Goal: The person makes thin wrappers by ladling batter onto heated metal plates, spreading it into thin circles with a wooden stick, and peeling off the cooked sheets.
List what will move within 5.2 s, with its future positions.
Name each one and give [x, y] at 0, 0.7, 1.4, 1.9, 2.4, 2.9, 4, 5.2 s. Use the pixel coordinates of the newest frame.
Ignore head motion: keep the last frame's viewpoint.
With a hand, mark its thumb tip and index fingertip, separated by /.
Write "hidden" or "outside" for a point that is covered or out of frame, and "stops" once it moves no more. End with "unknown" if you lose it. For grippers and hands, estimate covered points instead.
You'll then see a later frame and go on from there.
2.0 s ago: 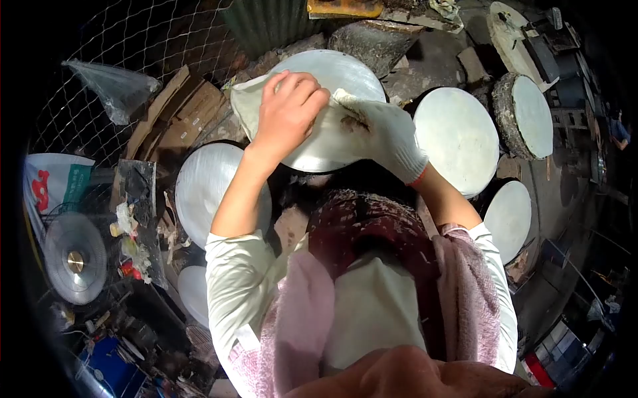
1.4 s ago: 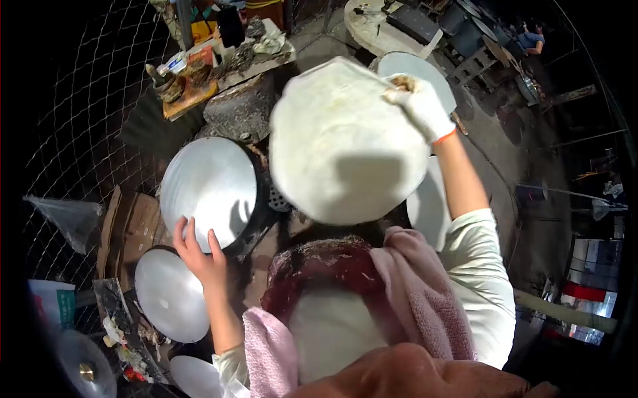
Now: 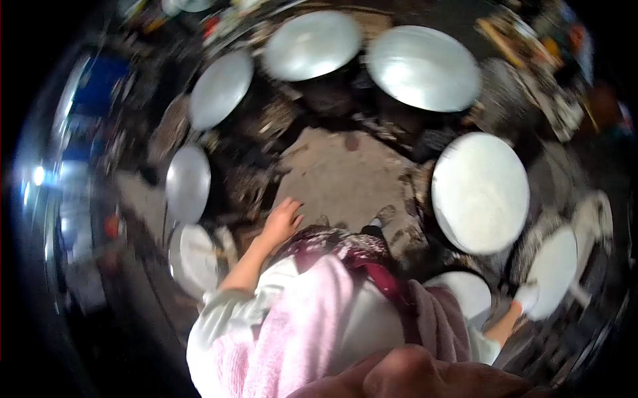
metal ladle with blue-trimmed handle: hidden [211, 269] [199, 278] [161, 298] [190, 250] [205, 261] [130, 285] [270, 119]
long flat wooden stick: hidden [207, 249] [199, 265] [182, 258] [207, 252] [218, 265] [201, 269] [417, 172]
left hand: [300, 217]/[301, 205] [215, 279]/[223, 281] [198, 275]/[198, 276] [166, 302]/[170, 300] [191, 258]/[192, 257] [206, 266]/[209, 271] [130, 287]/[132, 286] [264, 139]/[268, 145]
right hand: [527, 284]/[535, 280] [216, 255]/[208, 241] [215, 280]/[209, 264] [214, 288]/[205, 276] [218, 284]/[219, 276] [235, 295]/[237, 283] [233, 316]/[231, 303] [386, 235]/[401, 229]

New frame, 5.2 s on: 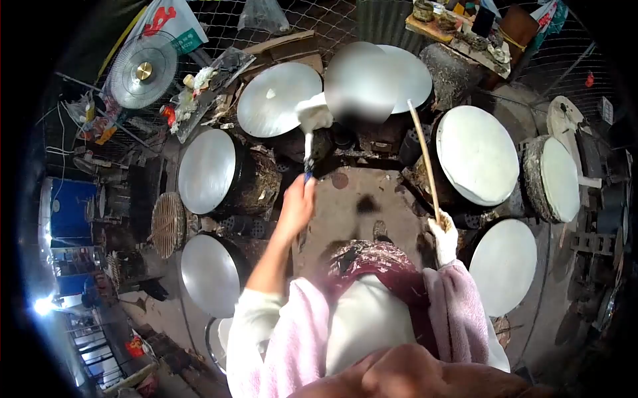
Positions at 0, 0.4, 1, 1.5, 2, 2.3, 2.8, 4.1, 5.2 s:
metal ladle with blue-trimmed handle: [309, 159] [367, 75] [395, 66] [352, 52] [326, 62] [315, 65] [308, 71] [303, 94] [329, 85]
long flat wooden stick: [427, 162] [430, 127] [417, 81] [405, 77] [397, 67] [396, 70] [382, 68] stops
left hand: [311, 178]/[314, 184] [361, 77]/[368, 83] [396, 71]/[393, 76] [353, 63]/[349, 58] [329, 71]/[328, 72] [317, 75]/[318, 78] [313, 81]/[313, 84] [311, 101]/[309, 107] [327, 95]/[322, 95]
right hand: [430, 223]/[437, 212] [427, 174]/[432, 170] [409, 113]/[422, 109] [402, 107]/[410, 107] [404, 98]/[410, 95] [399, 100]/[404, 100] [402, 96]/[407, 93] [415, 80]/[414, 82] [416, 85]/[415, 86]

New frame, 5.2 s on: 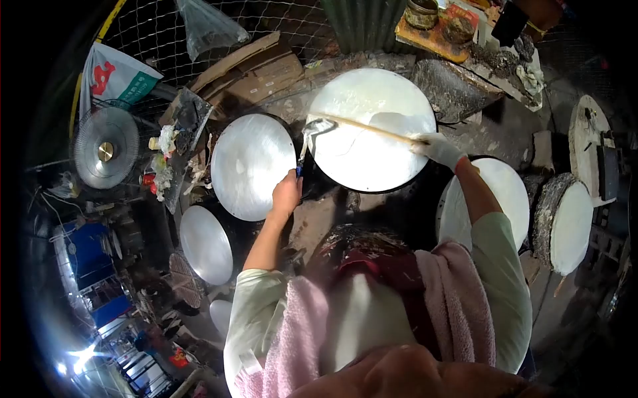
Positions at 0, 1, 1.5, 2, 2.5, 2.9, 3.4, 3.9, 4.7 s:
metal ladle with blue-trimmed handle: [301, 162] [240, 195] [250, 204] [272, 220] [279, 210] [284, 211] [304, 206] [307, 198] [333, 155]
long flat wooden stick: [369, 128] [344, 146] [376, 148] [398, 145] [394, 149] [423, 115] [402, 161] [414, 148] [378, 166]
left hand: [300, 179]/[293, 179] [244, 211]/[247, 208] [258, 219]/[260, 217] [282, 235]/[284, 233] [288, 226]/[291, 224] [293, 228]/[295, 226] [309, 223]/[312, 222] [316, 212]/[318, 215] [339, 164]/[339, 172]
right hand: [415, 150]/[414, 143] [341, 192]/[348, 192] [379, 197]/[385, 202] [408, 192]/[414, 197] [413, 195]/[418, 196] [427, 139]/[438, 130] [402, 209]/[409, 198] [414, 199]/[418, 188] [364, 209]/[367, 202]

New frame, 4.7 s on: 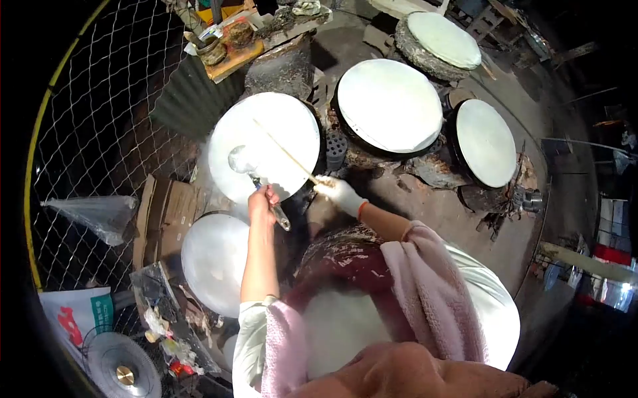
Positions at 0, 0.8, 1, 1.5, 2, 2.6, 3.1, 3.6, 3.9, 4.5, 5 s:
thin round white wrapper sheet: [390, 104] [390, 104] [390, 104] [388, 106] [401, 101] [397, 92] [388, 86] [389, 106] stops
metal ladle with blue-trimmed handle: [255, 181] [245, 200] [278, 181] [344, 153] [318, 136] [288, 123] [281, 118] [283, 120] [291, 120] [335, 112] [364, 140]
long flat wooden stick: [288, 155] [321, 166] [444, 117] [448, 97] [438, 47] [418, 28] [383, 28] [438, 72] [404, 95] [459, 105] [455, 87]
left hand: [265, 182]/[271, 186] [240, 212]/[254, 209] [265, 206]/[282, 200] [334, 179]/[353, 168] [310, 157]/[327, 151] [281, 142]/[297, 139] [275, 136]/[290, 134] [278, 139]/[293, 137] [284, 137]/[300, 134] [317, 128]/[335, 124] [356, 167]/[371, 157]
right hand: [315, 188]/[313, 185] [363, 188]/[361, 180] [427, 153]/[425, 148] [433, 115]/[443, 112] [429, 87]/[437, 82] [411, 70]/[420, 63] [399, 75]/[410, 61] [437, 105]/[451, 97] [423, 131]/[425, 123] [462, 145]/[467, 137] [464, 116]/[461, 114]

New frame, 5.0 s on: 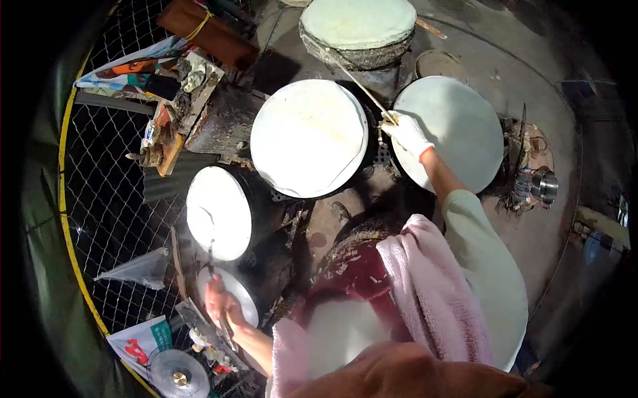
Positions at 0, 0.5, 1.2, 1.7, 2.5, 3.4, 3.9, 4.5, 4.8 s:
thin round white wrapper sheet: [309, 137] [307, 138] [308, 134] [298, 142] [301, 149] stops
metal ladle with blue-trimmed handle: [210, 259] [233, 303] [258, 346] [283, 374] outside outside outside outside outside
long flat wooden stick: [363, 89] [295, 71] [328, 79] [366, 131] [297, 295] [348, 316] [355, 309] [355, 317] [353, 319]
left hand: [203, 287]/[212, 276] [236, 328]/[240, 316] [266, 356]/[266, 347] [293, 384]/[292, 377] outside outside [363, 397]/[364, 395] outside outside
right hand: [383, 125]/[385, 121] [332, 90]/[329, 84] [341, 93]/[354, 98] [352, 144]/[363, 146] [339, 292]/[330, 281] [378, 301]/[368, 293] [393, 301]/[386, 292] [392, 309]/[386, 303] [387, 308]/[382, 303]

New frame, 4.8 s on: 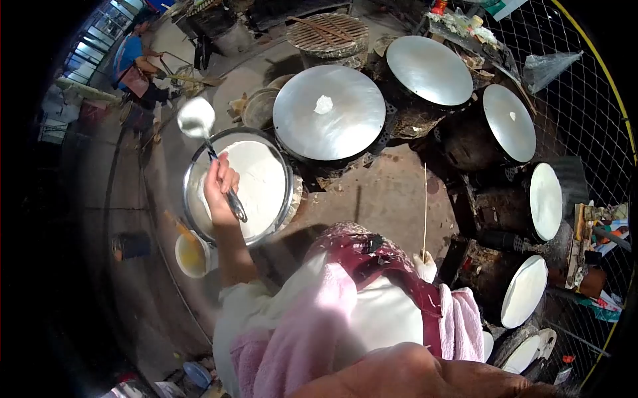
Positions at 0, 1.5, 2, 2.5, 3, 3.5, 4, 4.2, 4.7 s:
metal ladle with blue-trimmed handle: [211, 151] [284, 208] hidden hidden hidden hidden hidden hidden hidden
long flat wooden stick: [425, 212] [438, 227] [440, 228] [447, 229] [453, 237] [453, 239] [454, 238] [451, 240] [472, 259]
left hand: [213, 162]/[225, 155] [294, 209]/[297, 211] [367, 173]/[368, 164] [518, 354]/[527, 338] [518, 320]/[529, 321] [494, 252]/[481, 256] [419, 240]/[414, 262] [295, 161]/[331, 144] [492, 209]/[503, 202]
right hand: [416, 255]/[419, 251] [422, 264]/[428, 262] [420, 262]/[427, 262] [428, 263]/[433, 263] [432, 268]/[437, 269] [431, 271]/[436, 272] [431, 271]/[436, 271] [430, 272]/[434, 272] [441, 290]/[452, 293]

